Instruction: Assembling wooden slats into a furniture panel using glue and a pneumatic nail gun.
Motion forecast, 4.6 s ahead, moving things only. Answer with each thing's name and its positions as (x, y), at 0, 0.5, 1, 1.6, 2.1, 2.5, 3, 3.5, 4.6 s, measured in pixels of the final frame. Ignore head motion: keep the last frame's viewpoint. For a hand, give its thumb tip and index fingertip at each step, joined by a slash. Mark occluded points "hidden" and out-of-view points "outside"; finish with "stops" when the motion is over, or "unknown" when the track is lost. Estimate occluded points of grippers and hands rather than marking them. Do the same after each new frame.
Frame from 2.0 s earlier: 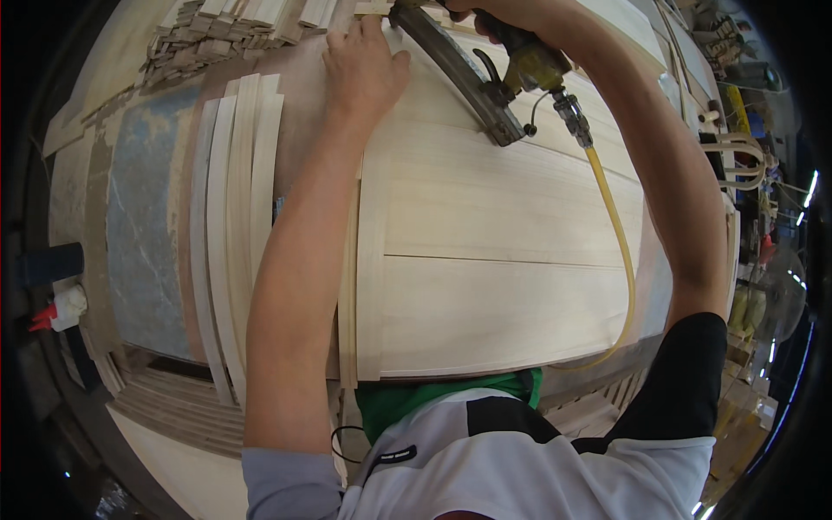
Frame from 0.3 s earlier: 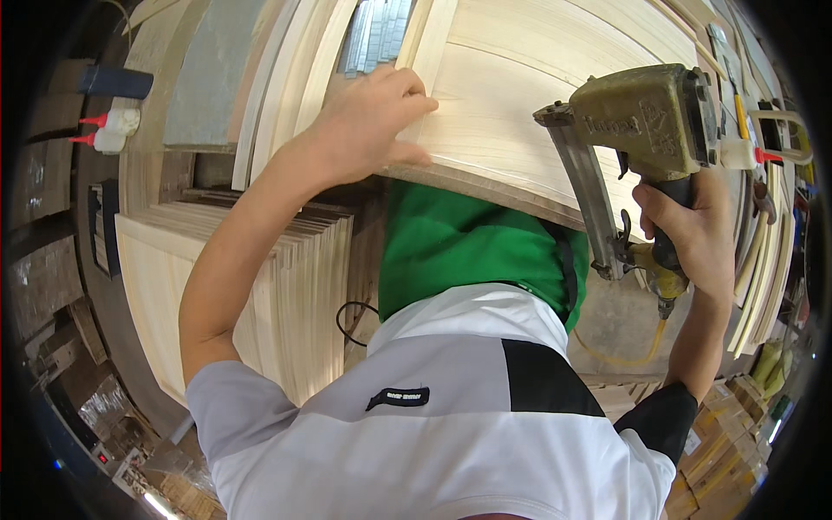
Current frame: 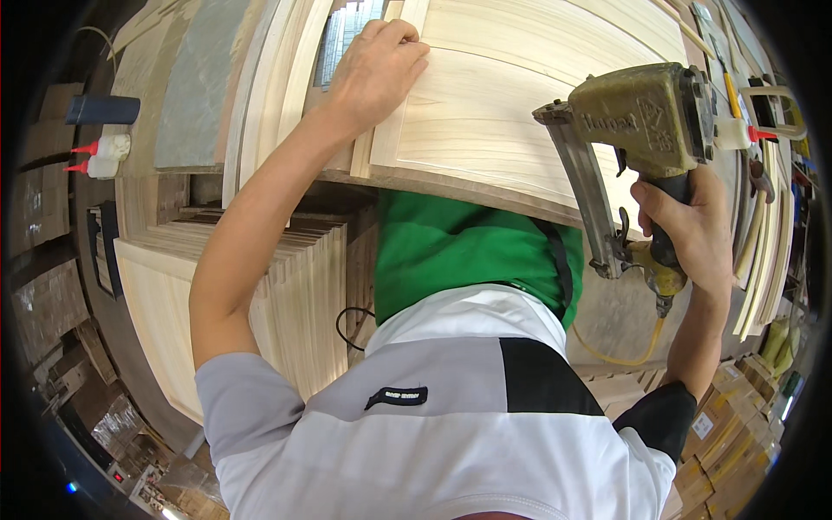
olive-green pneumatic nail gun: (634, 159) (634, 163) (635, 165) (633, 166) (632, 164) (629, 147) (630, 149) (617, 146) (572, 132)
pale wooden edge slat: (407, 39) (400, 97) (391, 119) (392, 119) (394, 109) (408, 88) (429, 20) (441, 39) (491, 28)
left hand: (422, 64)/(421, 47) (429, 42)/(424, 41) (426, 38)/(423, 38) (413, 35)/(419, 31) (414, 32)/(424, 27) (425, 15)/(432, 16) (418, 106)/(434, 73) (410, 131)/(434, 91) (453, 144)/(485, 68)
right hand: (636, 190)/(645, 182) (642, 192)/(649, 171) (643, 197)/(648, 186) (642, 200)/(646, 190) (639, 201)/(642, 186) (636, 184)/(639, 170) (632, 189)/(640, 178) (626, 195)/(629, 177) (602, 186)/(608, 158)

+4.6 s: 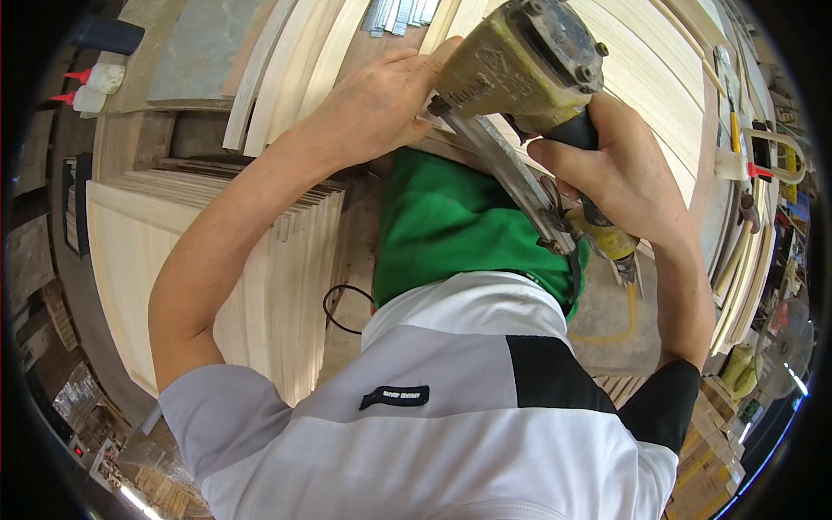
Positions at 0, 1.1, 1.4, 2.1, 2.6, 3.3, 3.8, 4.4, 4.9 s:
olive-green pneumatic nail gun: (526, 104) (648, 132) stops
pale wooden edge slat: (471, 16) (461, 5) (453, 10) (450, 13) (453, 14) (452, 16) (453, 18) (450, 20) (462, 10)
left hand: (421, 115)/(459, 48) outside outside outside outside outside outside outside outside
right hand: (550, 151)/(561, 132) (650, 162)/(655, 142) (648, 159)/(653, 132) (648, 162)/(652, 142) (646, 157)/(654, 148) (645, 159)/(648, 147) (645, 159)/(649, 148) (645, 161)/(647, 148) (646, 160)/(650, 142)

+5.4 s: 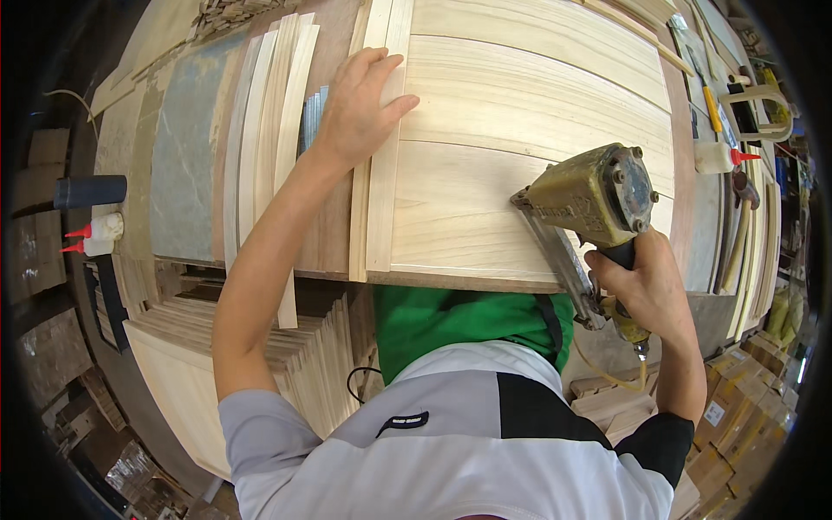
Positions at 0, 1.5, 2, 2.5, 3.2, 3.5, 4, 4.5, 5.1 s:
olive-green pneumatic nail gun: (593, 221) (590, 216) (590, 214) (589, 215) (588, 216) (585, 210) (582, 42) outside (474, 15)
left hand: (411, 101)/(398, 61) (405, 131)/(410, 116) (400, 127)/(413, 117) (397, 127)/(417, 118) (401, 128)/(418, 116) (389, 122)/(407, 107) (397, 88)/(365, 52) (394, 94)/(372, 56) (393, 88)/(373, 51)
right hand: (595, 260)/(604, 237) (596, 257)/(605, 234) (598, 255)/(606, 234) (594, 258)/(602, 232) (593, 257)/(603, 231) (592, 254)/(602, 230) (574, 43)/(584, 47) outside outside

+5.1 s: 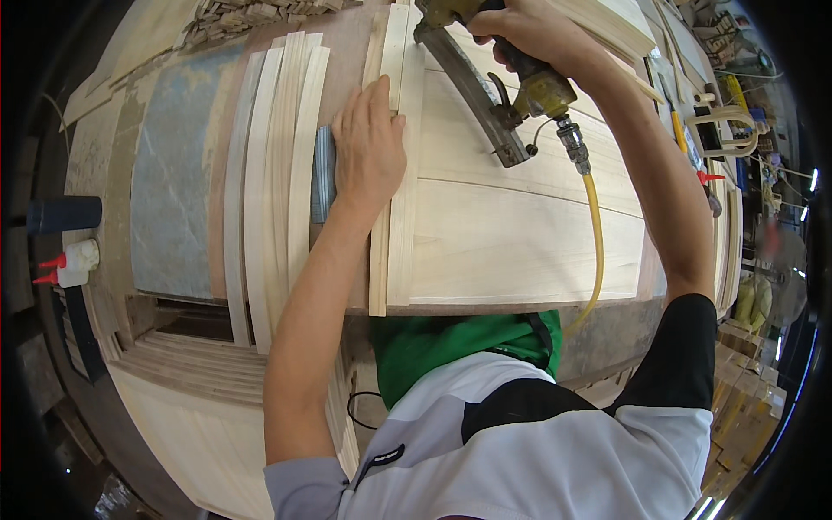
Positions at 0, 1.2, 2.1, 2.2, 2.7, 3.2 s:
olive-green pneumatic nail gun: (497, 58) (493, 190) (652, 247) (672, 249) (678, 268) (676, 267)
left hand: (400, 119)/(383, 80) (369, 96)/(374, 77) (363, 107)/(365, 85) (359, 109)/(363, 87) (353, 119)/(359, 94) (317, 114)/(307, 99)
right hand: (482, 26)/(491, 37) (500, 224)/(514, 208) (653, 267)/(656, 264) (673, 264)/(676, 265) (686, 269)/(685, 276) (682, 261)/(680, 271)

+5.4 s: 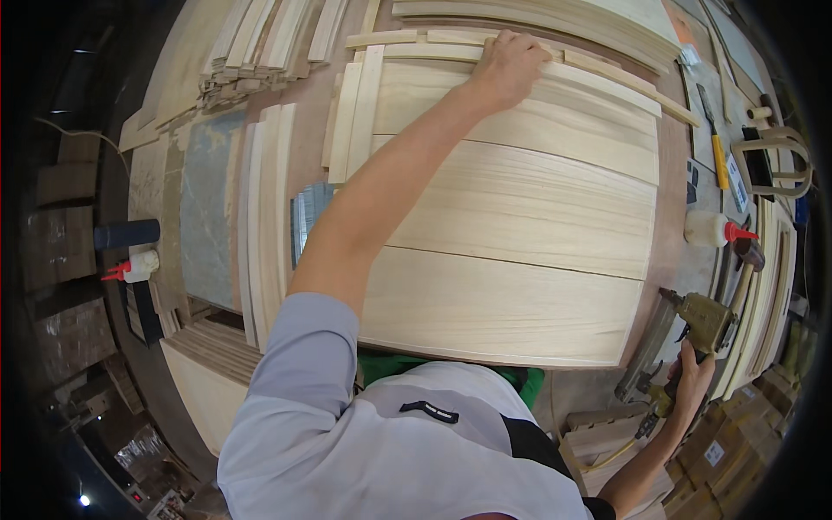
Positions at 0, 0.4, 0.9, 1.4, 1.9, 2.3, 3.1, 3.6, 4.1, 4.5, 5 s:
olive-green pneumatic nail gun: (682, 338) (685, 346) (686, 342) (720, 244) (684, 141) (699, 155) (443, 47) (533, 65) (650, 122) (669, 282) (623, 303)
pale wooden edge slat: (526, 62) (531, 63) (525, 59) (518, 55) (523, 61) (523, 61) (522, 67) (499, 59) (533, 62) stops
left hand: (537, 72)/(549, 61) (536, 66)/(548, 55) (527, 69)/(534, 62) (518, 64)/(527, 56) (523, 65)/(532, 56) (492, 62)/(499, 42) (406, 56)/(392, 48) (400, 57)/(388, 50) (397, 55)/(388, 47) (465, 95)/(461, 93) (533, 339)/(541, 305)
right hand: (689, 341)/(689, 348) (688, 343)/(687, 351) (686, 344)/(684, 350) (717, 242)/(713, 247) (684, 117)/(686, 133) (701, 149)/(701, 161) (422, 34)/(440, 38) (523, 43)/(538, 55) (648, 102)/(653, 117) (691, 290)/(679, 288) (616, 336)/(618, 306)

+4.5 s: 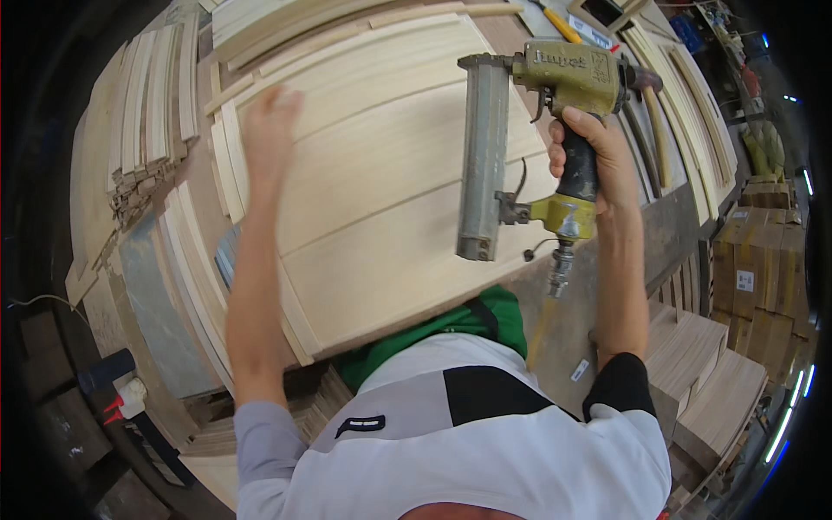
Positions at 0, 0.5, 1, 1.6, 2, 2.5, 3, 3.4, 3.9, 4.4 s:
olive-green pneumatic nail gun: (546, 120) (524, 171) (520, 175) (513, 186) (642, 167) (633, 167) (631, 164) (632, 156) (632, 158) (626, 164)
pale wooden edge slat: hidden hidden hidden hidden (196, 268) (204, 285) (213, 303) (445, 282) (436, 288) (434, 292)
left hand: (301, 99)/(300, 102) (463, 252)/(456, 223) (433, 297)/(432, 271) (466, 281)/(434, 229) (220, 286)/(197, 284) (209, 298)/(200, 293) (212, 284)/(201, 270) (454, 281)/(451, 259) (447, 291)/(452, 271) (438, 293)/(438, 274)
right hand: (569, 110)/(561, 119) (538, 200)/(527, 179) (530, 188)/(521, 172) (550, 208)/(533, 185) (637, 184)/(637, 176) (638, 177)/(639, 178) (636, 168)/(637, 171) (638, 160)/(638, 164) (639, 159)/(638, 164) (631, 164)/(632, 167)

